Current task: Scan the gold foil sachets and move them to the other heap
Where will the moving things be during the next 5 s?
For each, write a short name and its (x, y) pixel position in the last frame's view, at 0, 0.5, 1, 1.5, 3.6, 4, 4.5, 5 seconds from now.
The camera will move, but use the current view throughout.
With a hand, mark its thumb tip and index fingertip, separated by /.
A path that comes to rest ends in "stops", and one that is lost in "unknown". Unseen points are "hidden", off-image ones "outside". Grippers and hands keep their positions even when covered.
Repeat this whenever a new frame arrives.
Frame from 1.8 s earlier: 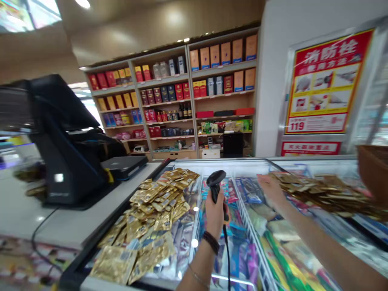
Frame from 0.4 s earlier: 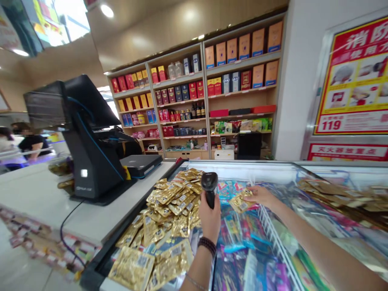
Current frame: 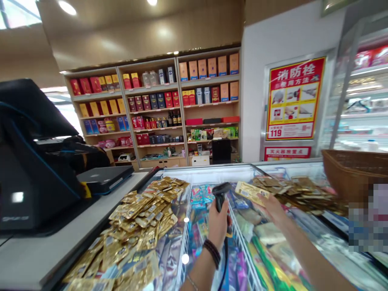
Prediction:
black barcode scanner: (220, 194) (234, 203) (238, 203) (239, 204) (216, 194) (162, 200) (169, 201) (224, 198)
gold foil sachet: hidden hidden hidden hidden hidden hidden (187, 191) (245, 198)
left hand: (231, 195)/(224, 206) (246, 205)/(238, 215) (250, 207)/(241, 217) (250, 210)/(242, 218) (226, 195)/(220, 207) (170, 198)/(169, 211) (178, 198)/(175, 212) (234, 199)/(228, 211)
right hand: (253, 193)/(258, 193) (256, 191)/(259, 191) (254, 191)/(258, 192) (255, 191)/(259, 192) (247, 188)/(248, 188) (182, 192)/(186, 198) (194, 192)/(193, 193) (248, 197)/(252, 197)

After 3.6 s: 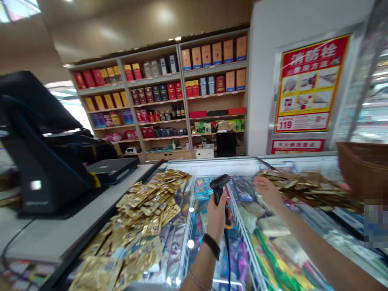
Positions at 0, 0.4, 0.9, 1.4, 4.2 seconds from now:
black barcode scanner: (218, 186) (164, 191) (172, 192) (226, 190) (168, 188)
gold foil sachet: hidden hidden (189, 183) (247, 191) hidden
left hand: (228, 188)/(222, 199) (171, 189)/(171, 201) (180, 189)/(177, 203) (236, 192)/(230, 202) (177, 188)/(175, 200)
right hand: (251, 180)/(252, 180) (185, 184)/(188, 189) (196, 184)/(196, 184) (251, 189)/(255, 190) (202, 186)/(202, 181)

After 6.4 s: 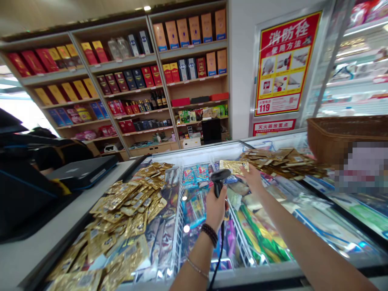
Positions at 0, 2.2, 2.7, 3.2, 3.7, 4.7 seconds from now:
black barcode scanner: (219, 179) (162, 180) (128, 197) (146, 191) (215, 173) (218, 180)
left hand: (230, 179)/(223, 192) (170, 179)/(169, 192) (136, 192)/(138, 206) (156, 186)/(155, 201) (225, 173)/(218, 184) (230, 181)/(222, 193)
right hand: (236, 165)/(240, 165) (194, 173)/(197, 175) (159, 183)/(167, 184) unknown

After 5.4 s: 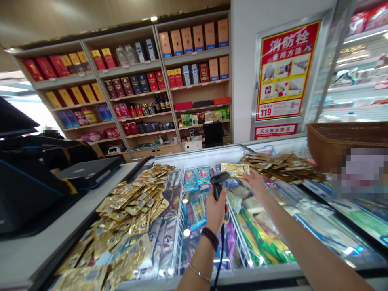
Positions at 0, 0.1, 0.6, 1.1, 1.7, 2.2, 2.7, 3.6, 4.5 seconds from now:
black barcode scanner: (218, 182) (218, 182) (215, 181) (227, 183) (170, 179) (144, 190) (173, 185) (226, 180) (230, 180)
gold foil sachet: (235, 170) (236, 170) (275, 161) hidden hidden hidden hidden hidden hidden
gold foil sachet: hidden hidden hidden hidden hidden hidden (209, 180) (236, 171) (236, 172)
left hand: (229, 183)/(221, 195) (229, 183)/(221, 195) (226, 184)/(220, 195) (238, 188)/(231, 199) (178, 179)/(177, 190) (149, 188)/(154, 198) (181, 183)/(179, 196) (236, 179)/(230, 190) (240, 181)/(235, 192)
right hand: (239, 170)/(243, 171) (239, 170)/(244, 171) (281, 163)/(291, 161) (292, 151)/(292, 148) (197, 178)/(201, 179) (164, 179)/(168, 183) (217, 174)/(220, 176) (241, 169)/(243, 170) (240, 169)/(243, 171)

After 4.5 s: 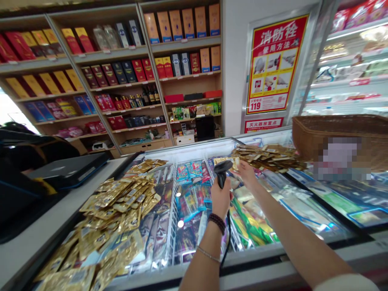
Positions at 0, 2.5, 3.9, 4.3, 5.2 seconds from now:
black barcode scanner: (222, 171) (130, 188) (127, 191) (136, 189) (213, 173)
gold foil sachet: hidden hidden (164, 178) (194, 169) (227, 159)
left hand: (232, 171)/(227, 182) (140, 184)/(141, 197) (136, 189)/(136, 201) (148, 185)/(145, 200) (224, 175)/(215, 183)
right hand: (232, 160)/(234, 162) (148, 192)/(160, 185) (161, 188)/(165, 180) (192, 166)/(201, 168) (232, 161)/(237, 161)

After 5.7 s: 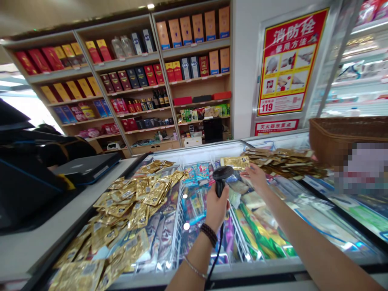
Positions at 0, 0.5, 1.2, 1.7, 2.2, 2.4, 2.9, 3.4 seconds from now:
black barcode scanner: (221, 178) (222, 179) (240, 177) (252, 178) (209, 174) (164, 180) (155, 188) (165, 185)
gold foil sachet: (235, 163) (235, 163) (268, 152) hidden hidden hidden hidden hidden
left hand: (232, 181)/(225, 189) (231, 181)/(225, 189) (251, 181)/(242, 192) (265, 183)/(254, 193) (218, 176)/(213, 188) (174, 180)/(171, 193) (163, 186)/(161, 197) (173, 185)/(169, 198)
right hand: (240, 163)/(245, 165) (240, 164)/(246, 166) (273, 151)/(278, 157) (302, 141)/(310, 148) (253, 154)/(255, 162) (202, 170)/(205, 170) (177, 176)/(184, 175) unknown

